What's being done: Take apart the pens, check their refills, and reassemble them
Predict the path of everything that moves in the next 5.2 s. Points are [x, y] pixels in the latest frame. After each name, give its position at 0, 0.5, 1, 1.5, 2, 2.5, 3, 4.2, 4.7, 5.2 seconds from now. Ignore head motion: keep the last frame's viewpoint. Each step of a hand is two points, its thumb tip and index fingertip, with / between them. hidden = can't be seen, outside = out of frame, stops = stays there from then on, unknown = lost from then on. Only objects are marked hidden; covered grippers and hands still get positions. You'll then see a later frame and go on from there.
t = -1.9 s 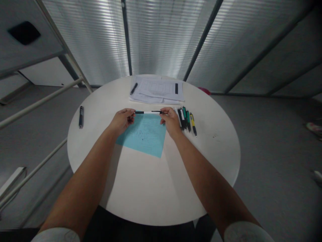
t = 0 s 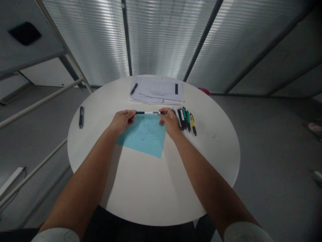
white pen with black grip: [148, 112] [148, 113] [148, 113] [148, 114] [148, 114] [149, 115] [149, 114] [135, 137] [149, 134] [155, 118]
small metallic pen tip cone: hidden hidden hidden hidden hidden hidden hidden [135, 117] [136, 112] [137, 111]
right hand: [160, 113]/[160, 112] [160, 111]/[160, 112] [160, 115]/[160, 110] [159, 112]/[158, 113] [161, 110]/[157, 115] [160, 119]/[160, 108] [159, 114]/[158, 112] [136, 140]/[136, 133] [146, 132]/[143, 125] [154, 119]/[151, 114]

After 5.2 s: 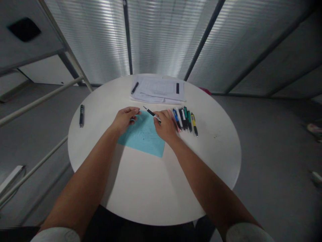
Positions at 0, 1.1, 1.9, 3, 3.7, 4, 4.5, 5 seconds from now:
white pen with black grip: [156, 117] [160, 119] [159, 118] [164, 115] [162, 113] [161, 117] [163, 112] [165, 110]
thin black pen refill: hidden hidden [145, 117] [136, 106] [138, 108] [140, 111] stops
small metallic pen tip cone: [139, 110] [139, 117] hidden [138, 118] stops
left hand: [140, 111]/[140, 111] [139, 118]/[141, 116] [146, 117]/[146, 119] [130, 107]/[128, 109] [132, 109]/[130, 109] [134, 110]/[132, 110] stops
right hand: [156, 118]/[153, 114] [158, 120]/[154, 118] [157, 120]/[153, 117] [162, 114]/[158, 109] [161, 114]/[154, 112] [159, 118]/[155, 113] [158, 112]/[155, 112] [161, 110]/[158, 113]

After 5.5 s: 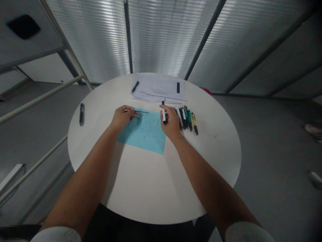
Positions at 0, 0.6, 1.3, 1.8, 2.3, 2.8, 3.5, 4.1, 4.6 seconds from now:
thin black pen refill: [141, 112] [142, 112] [146, 113] [149, 112] [153, 114] [152, 117] stops
right hand: [164, 114]/[159, 107] [167, 113]/[162, 106] [164, 115]/[160, 110] [156, 114]/[155, 115] [158, 117]/[157, 117] [164, 114]/[160, 111] [167, 111]/[165, 109] [166, 118]/[161, 111] [163, 117]/[160, 112]

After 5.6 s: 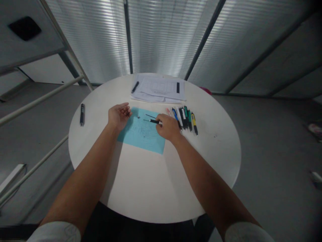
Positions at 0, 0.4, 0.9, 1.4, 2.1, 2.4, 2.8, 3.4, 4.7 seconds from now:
white pen with black grip: [160, 123] [157, 124] [158, 122] [158, 122] [161, 120] [162, 118] [161, 120] hidden [154, 118]
left hand: [125, 107]/[125, 103] [125, 106]/[125, 103] [125, 106]/[126, 104] [126, 106]/[127, 104] [137, 112]/[138, 109] [144, 119]/[147, 115] [149, 119]/[150, 117] [137, 108]/[135, 108] [143, 112]/[143, 112]
right hand: [159, 124]/[156, 122] [157, 126]/[153, 125] [158, 125]/[154, 122] [160, 125]/[154, 122] [159, 120]/[155, 118] [154, 116]/[154, 112] [152, 117]/[152, 114] unknown

